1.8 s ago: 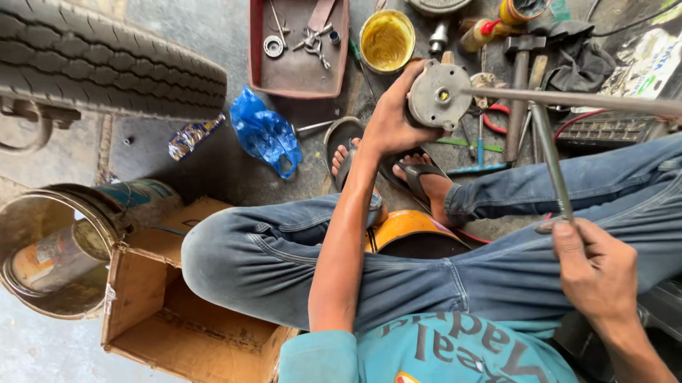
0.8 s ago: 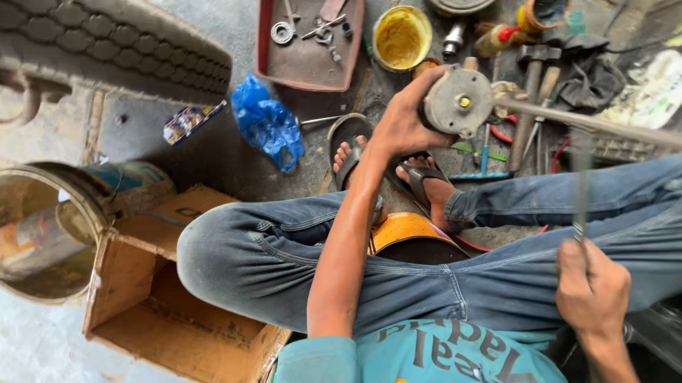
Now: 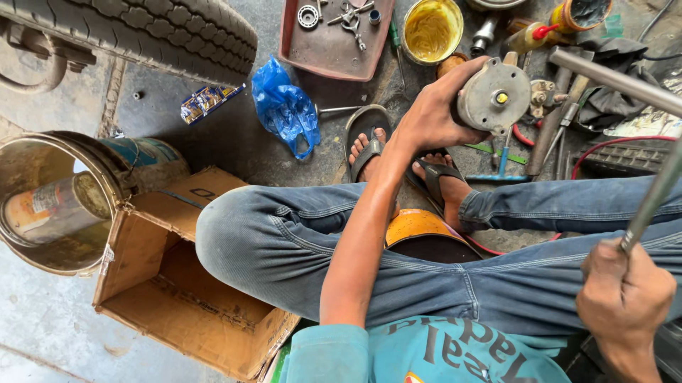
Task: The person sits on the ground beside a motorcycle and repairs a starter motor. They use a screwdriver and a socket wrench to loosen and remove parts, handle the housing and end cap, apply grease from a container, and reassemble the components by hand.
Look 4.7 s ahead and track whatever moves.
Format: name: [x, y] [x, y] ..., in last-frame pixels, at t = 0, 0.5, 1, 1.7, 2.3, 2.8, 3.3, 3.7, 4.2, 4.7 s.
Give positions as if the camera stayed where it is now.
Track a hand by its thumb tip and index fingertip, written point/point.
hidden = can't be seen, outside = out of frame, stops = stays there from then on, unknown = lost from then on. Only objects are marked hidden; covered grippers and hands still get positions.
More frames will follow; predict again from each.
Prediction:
T-handle socket wrench: [655, 197] [578, 202] [646, 241] [659, 284] [654, 273] [626, 147] [595, 146] [547, 130] [557, 82] [557, 82]
starter motor body: [509, 98] [507, 102] [501, 105] [499, 108] [499, 105] [497, 95] [501, 100] [501, 102] [501, 111] [500, 112]
round metal end cap: [498, 98] [494, 101] [490, 114] [489, 131] [485, 133] [488, 131] [484, 125] [485, 126] [485, 120] [482, 119]
left hand: [483, 136]/[485, 57] [481, 139]/[485, 64] [475, 148]/[483, 73] [472, 161]/[485, 86] [472, 165]/[484, 83] [478, 167]/[494, 85] [475, 165]/[498, 81] [479, 169]/[492, 95] [477, 157]/[491, 68] [481, 153]/[487, 72]
right hand: [595, 240]/[586, 259] [582, 268]/[577, 287] [586, 279]/[579, 285] [610, 333]/[597, 352] [620, 328]/[608, 344] [619, 181]/[611, 190] [569, 178]/[569, 177] [520, 175]/[525, 162] [502, 132]/[510, 91] [499, 125]/[511, 90]

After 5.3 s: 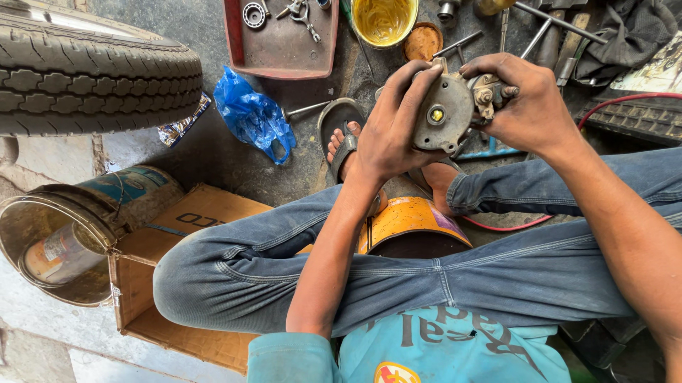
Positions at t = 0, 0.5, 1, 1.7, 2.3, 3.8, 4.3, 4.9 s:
starter motor body: [460, 101] [459, 102] [460, 102] [482, 102] [437, 105] stops
round metal end cap: [438, 113] [437, 114] [436, 114] [448, 120] [354, 69] [372, 80] [305, 132] [305, 144]
left hand: [447, 148]/[432, 67] [446, 147]/[434, 68] [450, 144]/[429, 69] [462, 144]/[422, 64] [409, 72]/[316, 27] [401, 80]/[342, 55] [332, 129]/[279, 114] [433, 135]/[418, 51]
right hand: [465, 114]/[468, 70] [465, 112]/[468, 69] [469, 112]/[469, 72] [464, 116]/[465, 70] [481, 138]/[471, 56] [429, 139]/[442, 75] [457, 130]/[465, 44] [456, 120]/[461, 80]

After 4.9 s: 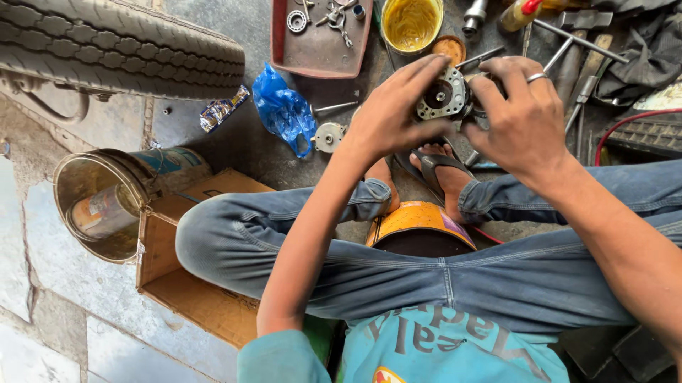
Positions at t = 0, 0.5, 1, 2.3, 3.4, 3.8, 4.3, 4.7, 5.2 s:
starter motor body: [445, 94] [443, 95] [440, 93] [428, 97] [432, 95] [432, 97] [450, 93] [444, 94] [445, 97]
left hand: [445, 130]/[436, 50] [466, 122]/[445, 57] [477, 113]/[461, 54] [455, 128]/[462, 59] [466, 113]/[438, 62] [469, 113]/[434, 59] [463, 103]/[435, 50] [449, 99]/[434, 85] [447, 101]/[435, 91]
right hand: [469, 119]/[475, 79] [469, 111]/[463, 90] [480, 102]/[481, 91] [471, 80]/[477, 81] [478, 80]/[475, 73] [487, 90]/[474, 80] [491, 121]/[500, 58] [452, 135]/[449, 55] [442, 112]/[448, 60]

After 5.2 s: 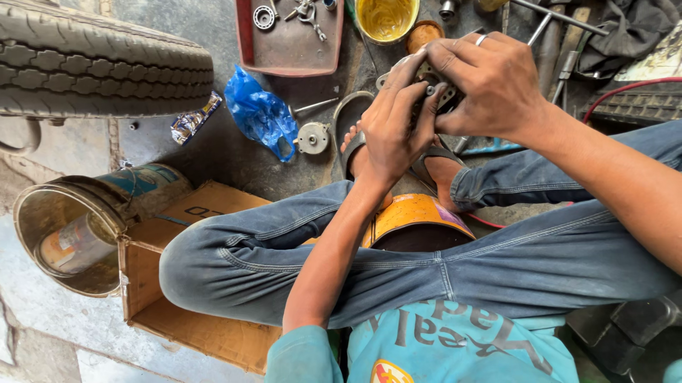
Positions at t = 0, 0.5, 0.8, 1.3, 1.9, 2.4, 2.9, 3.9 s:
left hand: [434, 92]/[422, 83] [439, 87]/[423, 83] [436, 89]/[424, 82] [453, 125]/[411, 55] [455, 113]/[420, 60] [455, 113]/[423, 60] [433, 130]/[395, 49] [324, 145]/[306, 104]
right hand: [429, 103]/[432, 48] [439, 117]/[420, 57] [437, 113]/[428, 58] [459, 122]/[429, 50] [443, 100]/[434, 63] [438, 92]/[435, 80] [470, 50]/[460, 41] [491, 41]/[490, 33]

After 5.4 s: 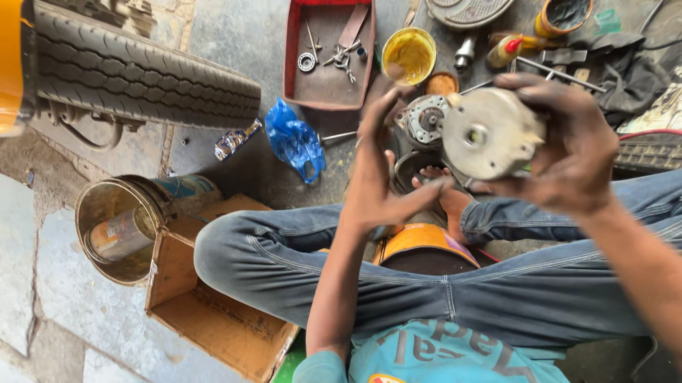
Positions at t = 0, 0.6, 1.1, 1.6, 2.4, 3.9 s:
starter motor body: [430, 119] [430, 119] [430, 119] [430, 119] [442, 118] [445, 126]
round metal end cap: [486, 134] [431, 151] [447, 174] [458, 151] [428, 152] [440, 153]
left hand: [450, 188]/[411, 102] [442, 160]/[411, 102] [454, 231]/[445, 121] [465, 204]/[436, 105] [436, 186]/[423, 105] [463, 191]/[418, 113]
right hand: [483, 191]/[523, 99] [433, 207]/[463, 130] [431, 214]/[495, 139] [456, 210]/[526, 127] [525, 129]/[536, 101] [524, 138]/[525, 123]

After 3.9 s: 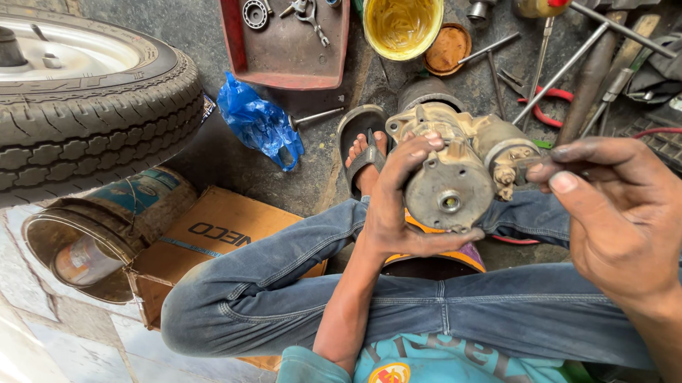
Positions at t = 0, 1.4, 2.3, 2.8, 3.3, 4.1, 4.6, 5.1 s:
T-handle socket wrench: [552, 82] [552, 82] [552, 82] [552, 82] [552, 82] [552, 82] [565, 80] [594, 62]
starter motor body: [456, 144] [448, 140] [462, 140] [458, 146] [455, 142] [458, 141] [477, 144] [469, 134]
round metal end cap: [450, 195] [415, 176] [442, 186] [450, 201] [440, 195] [427, 156] [457, 162] [457, 142]
left hand: [475, 237]/[422, 152] [445, 217]/[400, 130] [459, 222]/[429, 141] [471, 233]/[430, 151] [459, 225]/[424, 146] [449, 204]/[405, 116] [457, 208]/[437, 122] [400, 174]/[386, 87]
right hand: [566, 180]/[571, 157] [546, 166]/[548, 146] [558, 168]/[557, 151] [571, 174]/[576, 153] [568, 163]/[571, 140] [535, 128]/[534, 110] [513, 80]/[490, 72] [575, 49]/[570, 51]

